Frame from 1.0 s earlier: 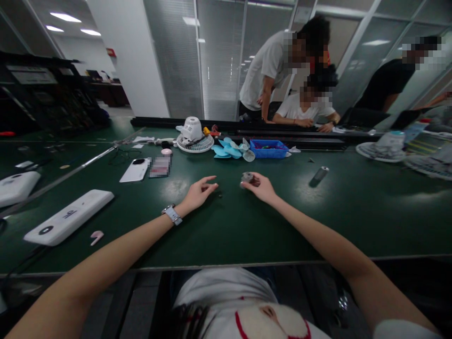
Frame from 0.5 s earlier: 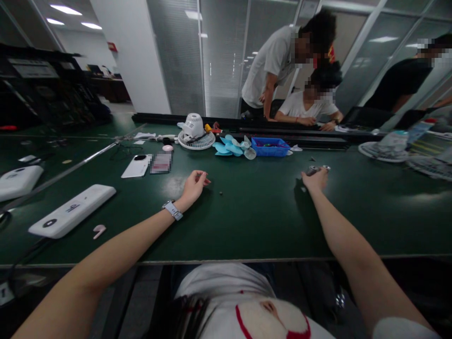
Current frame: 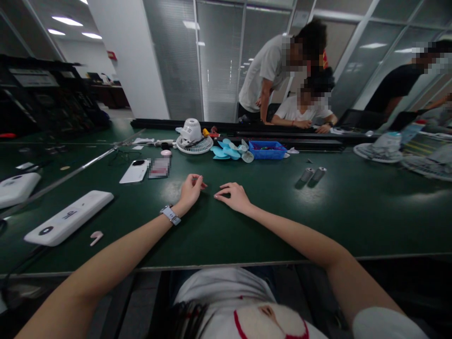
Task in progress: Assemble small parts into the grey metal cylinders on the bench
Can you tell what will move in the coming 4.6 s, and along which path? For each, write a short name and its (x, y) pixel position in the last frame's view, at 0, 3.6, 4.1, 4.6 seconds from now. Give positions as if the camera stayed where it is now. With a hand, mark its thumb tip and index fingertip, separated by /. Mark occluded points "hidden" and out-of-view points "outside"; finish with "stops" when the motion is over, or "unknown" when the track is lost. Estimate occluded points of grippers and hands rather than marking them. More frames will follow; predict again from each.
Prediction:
grey metal cylinder: (306, 176) (274, 170) (232, 187) (233, 187)
right hand: (215, 199)/(215, 197) (267, 171)/(270, 166) (225, 192)/(225, 182) (225, 193)/(226, 182)

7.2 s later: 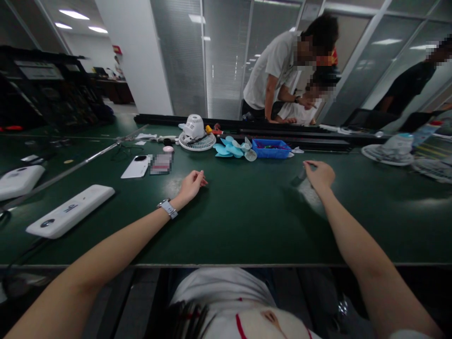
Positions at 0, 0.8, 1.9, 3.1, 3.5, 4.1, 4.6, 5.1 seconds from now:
grey metal cylinder: (304, 173) (304, 173) (308, 173) (232, 190) (257, 175) (284, 175) (306, 174) (306, 174)
left hand: (205, 171)/(204, 178) (207, 173)/(205, 179) (201, 168)/(201, 176) (221, 186)/(222, 184) (216, 186)/(217, 183) (202, 172)/(203, 175) stops
right hand: (307, 163)/(308, 161) (310, 164)/(311, 164) (301, 172)/(307, 171) (226, 197)/(226, 186) (251, 180)/(253, 174) (289, 168)/(306, 160) (225, 191)/(223, 190) (313, 166)/(313, 166)

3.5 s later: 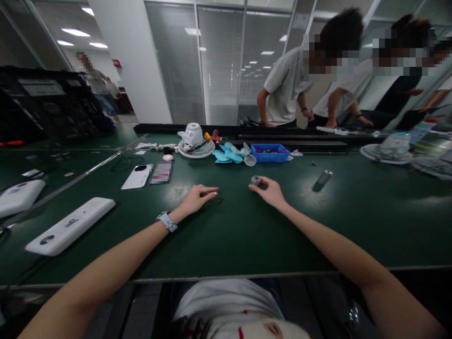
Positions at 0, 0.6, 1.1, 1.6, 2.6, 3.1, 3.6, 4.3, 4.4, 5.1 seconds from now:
grey metal cylinder: (258, 181) (285, 179) (306, 178) (306, 178) (310, 175) (297, 172) (236, 195) (247, 188) (268, 176) (299, 176)
left hand: (216, 194)/(218, 190) (203, 180)/(203, 183) (203, 181)/(204, 184) (204, 181)/(205, 185) (205, 182)/(206, 186) (209, 184)/(211, 185) (232, 191)/(233, 188) (221, 201)/(221, 199) (221, 199)/(221, 196) (203, 177)/(204, 183)
right hand: (252, 186)/(254, 180) (289, 172)/(306, 163) (226, 198)/(224, 197) (312, 169)/(313, 169) (302, 176)/(310, 172) (287, 174)/(293, 171) (227, 200)/(229, 191) (241, 192)/(243, 184) (260, 181)/(264, 174) (233, 193)/(234, 184)

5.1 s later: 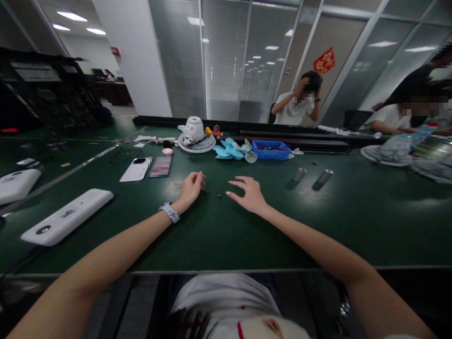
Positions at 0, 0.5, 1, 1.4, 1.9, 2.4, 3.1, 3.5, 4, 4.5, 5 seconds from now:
grey metal cylinder: (300, 174) (300, 174) (300, 174) (303, 173) (303, 173) (251, 179) (231, 188) (233, 189) (311, 173) (307, 176) (307, 176)
tiny dark metal part: (219, 196) (283, 162) hidden hidden hidden hidden hidden (220, 194) stops
left hand: (203, 172)/(204, 178) (204, 174)/(205, 179) (206, 174)/(206, 180) (206, 174)/(206, 180) (203, 171)/(205, 180) (217, 182)/(219, 182) (228, 179)/(229, 181) (219, 193)/(220, 194) (212, 179)/(215, 182) (208, 176)/(209, 180) (209, 177)/(209, 181)
right hand: (233, 189)/(234, 180) (283, 167)/(282, 166) (303, 166)/(303, 167) (297, 171)/(300, 167) (297, 172)/(302, 167) (248, 181)/(251, 170) (225, 197)/(228, 178) (227, 195)/(227, 183) (302, 173)/(309, 169) (231, 188)/(231, 179) (217, 195)/(216, 193)

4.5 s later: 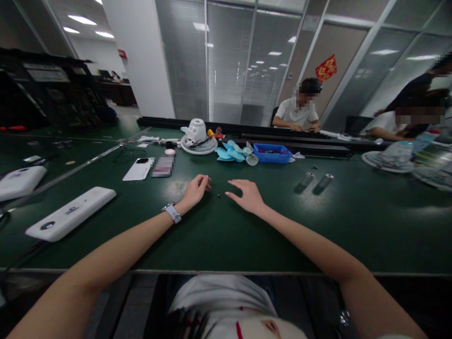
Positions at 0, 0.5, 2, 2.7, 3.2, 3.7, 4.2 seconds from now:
grey metal cylinder: (307, 180) (307, 180) (307, 180) (310, 175) (309, 175) (247, 183) (242, 195)
left hand: (209, 177)/(210, 181) (210, 178)/(211, 182) (212, 180)/(212, 183) (212, 181)/(212, 183) (212, 183)/(214, 183) (227, 186)/(230, 180) (240, 188)/(242, 188)
right hand: (232, 190)/(232, 181) (218, 196)/(217, 194) (312, 172)/(313, 173) (303, 178)/(311, 175) (303, 178)/(308, 180) (244, 189)/(246, 182) (230, 199)/(232, 193)

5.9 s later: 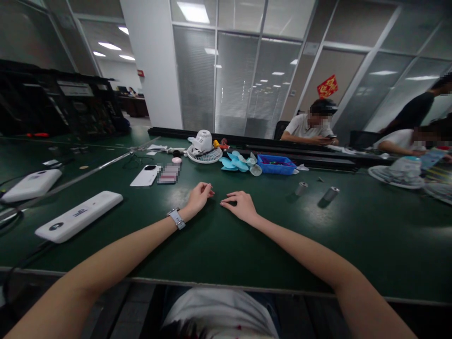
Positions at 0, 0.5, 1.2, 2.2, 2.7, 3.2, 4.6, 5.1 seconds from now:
grey metal cylinder: (302, 188) (302, 188) (304, 188) (305, 188) (237, 204) (236, 206) (306, 190) hidden
tiny dark metal part: (220, 203) hidden hidden hidden hidden hidden (222, 209) (295, 173)
left hand: (213, 184)/(211, 188) (215, 186)/(213, 190) (211, 183)/(209, 187) (211, 184)/(211, 187) (232, 199)/(235, 197) (234, 198)/(236, 200) (212, 183)/(211, 190) (213, 184)/(213, 191)
right hand: (221, 204)/(222, 203) (304, 178)/(305, 179) (296, 188)/(303, 184) (297, 187)/(303, 186) (231, 211)/(231, 200) (229, 213)/(229, 203) (228, 207)/(228, 199) (295, 177)/(295, 176)

